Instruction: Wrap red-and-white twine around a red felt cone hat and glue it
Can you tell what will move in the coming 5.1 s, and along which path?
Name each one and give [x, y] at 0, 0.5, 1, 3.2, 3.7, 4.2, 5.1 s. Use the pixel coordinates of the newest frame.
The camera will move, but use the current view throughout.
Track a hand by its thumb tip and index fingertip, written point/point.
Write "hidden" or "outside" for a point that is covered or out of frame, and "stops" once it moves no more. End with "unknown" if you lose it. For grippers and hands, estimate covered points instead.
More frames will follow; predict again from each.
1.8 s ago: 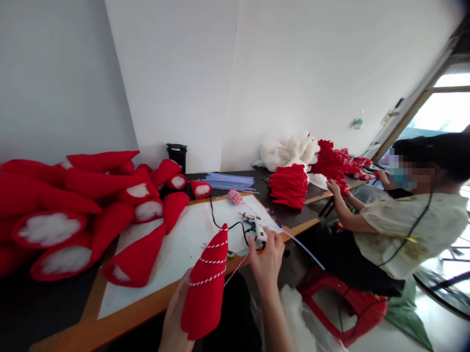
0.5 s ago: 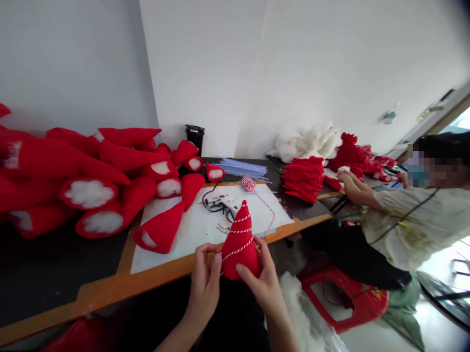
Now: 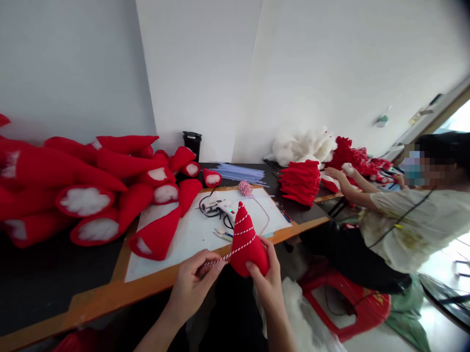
red felt cone hat: [246, 244] [242, 248] [248, 251] hidden [252, 253] [244, 241] [209, 227]
red-and-white twine strand: [219, 260] [232, 257] [241, 260] [243, 251] [238, 251] [226, 252] [229, 233]
left hand: [221, 261]/[220, 267] [229, 258]/[235, 263] [237, 262]/[238, 269] [239, 251]/[242, 251] [232, 250]/[233, 256] [237, 247]/[235, 232] [205, 235]/[192, 221]
right hand: [249, 263]/[256, 238] [255, 262]/[252, 240] [260, 254]/[253, 245] unknown

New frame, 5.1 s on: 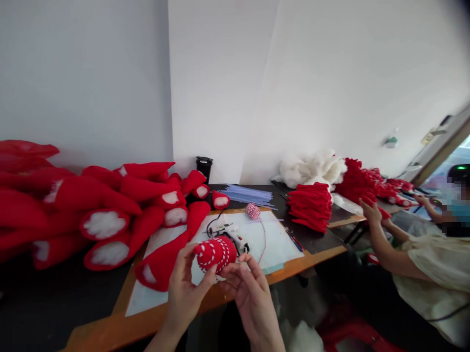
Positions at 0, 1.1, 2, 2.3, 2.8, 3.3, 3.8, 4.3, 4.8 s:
red felt cone hat: [216, 255] [187, 318] [203, 264] [201, 278] [229, 303] [202, 306] [200, 272] [193, 268] [211, 262]
red-and-white twine strand: [236, 262] [241, 250] [224, 285] [244, 262] [226, 266] [230, 257] [242, 272] [227, 271] [201, 286]
left hand: [211, 264]/[200, 247] [171, 305]/[215, 293] [206, 259]/[190, 241] [206, 267]/[188, 247] [235, 317]/[218, 269] [211, 300]/[192, 272] [204, 266]/[190, 248] [191, 258]/[181, 244] [200, 258]/[193, 238]
right hand: [241, 264]/[237, 263] [253, 241]/[255, 246] [231, 302]/[228, 309] [258, 269]/[258, 274] [226, 240]/[228, 242] [224, 255]/[229, 261] [260, 280]/[261, 287] [243, 288]/[241, 299] [227, 298]/[228, 281]

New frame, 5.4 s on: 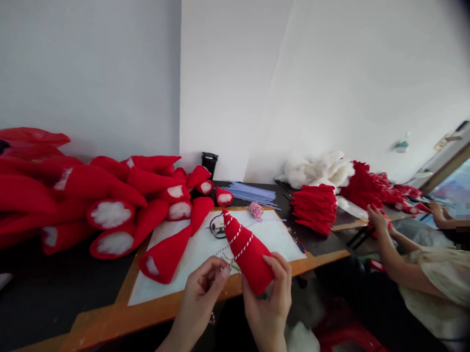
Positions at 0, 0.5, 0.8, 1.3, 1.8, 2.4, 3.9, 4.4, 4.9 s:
red felt cone hat: [248, 254] [247, 265] [252, 270] [257, 283] [265, 288] [277, 266] [303, 270] [274, 260] [257, 269]
red-and-white twine strand: [231, 262] [233, 269] [244, 279] [245, 281] [250, 290] [245, 272] [283, 261] [264, 257] [246, 284]
left hand: [229, 267]/[228, 273] [234, 271]/[238, 282] [245, 281]/[247, 292] [246, 280]/[243, 295] [252, 290]/[249, 304] [250, 284]/[251, 298] [286, 280]/[287, 265] [257, 262]/[268, 265] [237, 283]/[248, 287]
right hand: [250, 273]/[263, 258] [260, 272]/[257, 256] [263, 279]/[260, 262] [269, 280]/[260, 272] [275, 279]/[268, 273] [297, 261]/[284, 250] [308, 249]/[311, 240] [291, 241]/[279, 237] [270, 237]/[261, 228]

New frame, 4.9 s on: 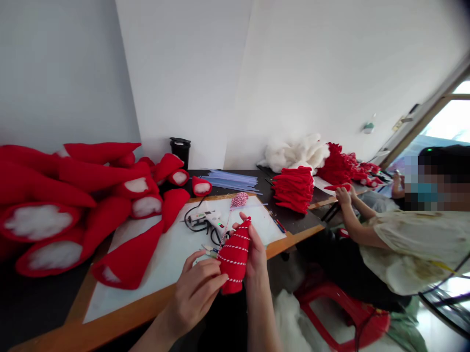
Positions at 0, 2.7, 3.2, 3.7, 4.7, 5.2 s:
red felt cone hat: [234, 258] hidden hidden [96, 299] [175, 268] [177, 267]
white hot glue gun: [212, 220] [212, 220] [212, 220] [212, 220] [249, 215] [236, 246]
ball of red-and-white twine: [239, 200] [239, 328] hidden hidden hidden hidden
red-and-white twine strand: [222, 276] outside outside outside hidden hidden
right hand: [247, 225]/[240, 216] [236, 329]/[230, 303] unknown

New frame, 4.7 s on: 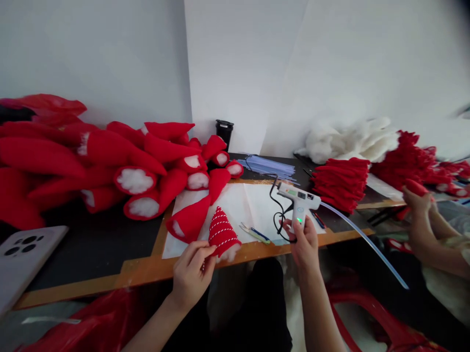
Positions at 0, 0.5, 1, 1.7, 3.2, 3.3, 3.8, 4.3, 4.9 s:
white hot glue gun: [300, 200] [291, 233] [279, 279] [271, 277] [261, 256] [261, 255] [265, 259] [258, 249] [251, 236]
left hand: [210, 252]/[216, 252] [213, 252]/[218, 251] [217, 254]/[223, 250] [219, 252]/[224, 251] [220, 258]/[228, 255] [221, 258]/[229, 256] [220, 260]/[228, 259] [220, 257]/[227, 258] [223, 254]/[227, 258]

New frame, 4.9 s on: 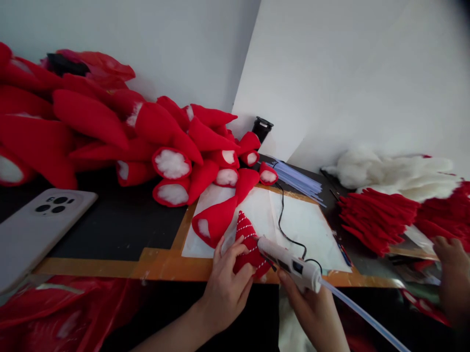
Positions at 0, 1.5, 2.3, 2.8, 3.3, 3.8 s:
white hot glue gun: [289, 262] [275, 231] [272, 227] [314, 234] [323, 241] [323, 241]
small thread snips: [275, 252] [275, 252] [275, 252] [275, 252] [274, 248] [251, 299]
left hand: [246, 269]/[251, 276] [248, 269]/[254, 274] [246, 269]/[256, 273] [248, 267]/[251, 251] [234, 272]/[235, 264] [221, 283]/[227, 285]
right hand: [278, 273]/[276, 265] [270, 239]/[270, 238] [269, 233]/[272, 240] [315, 228]/[315, 243] [280, 255]/[274, 249] [260, 301]/[249, 310]

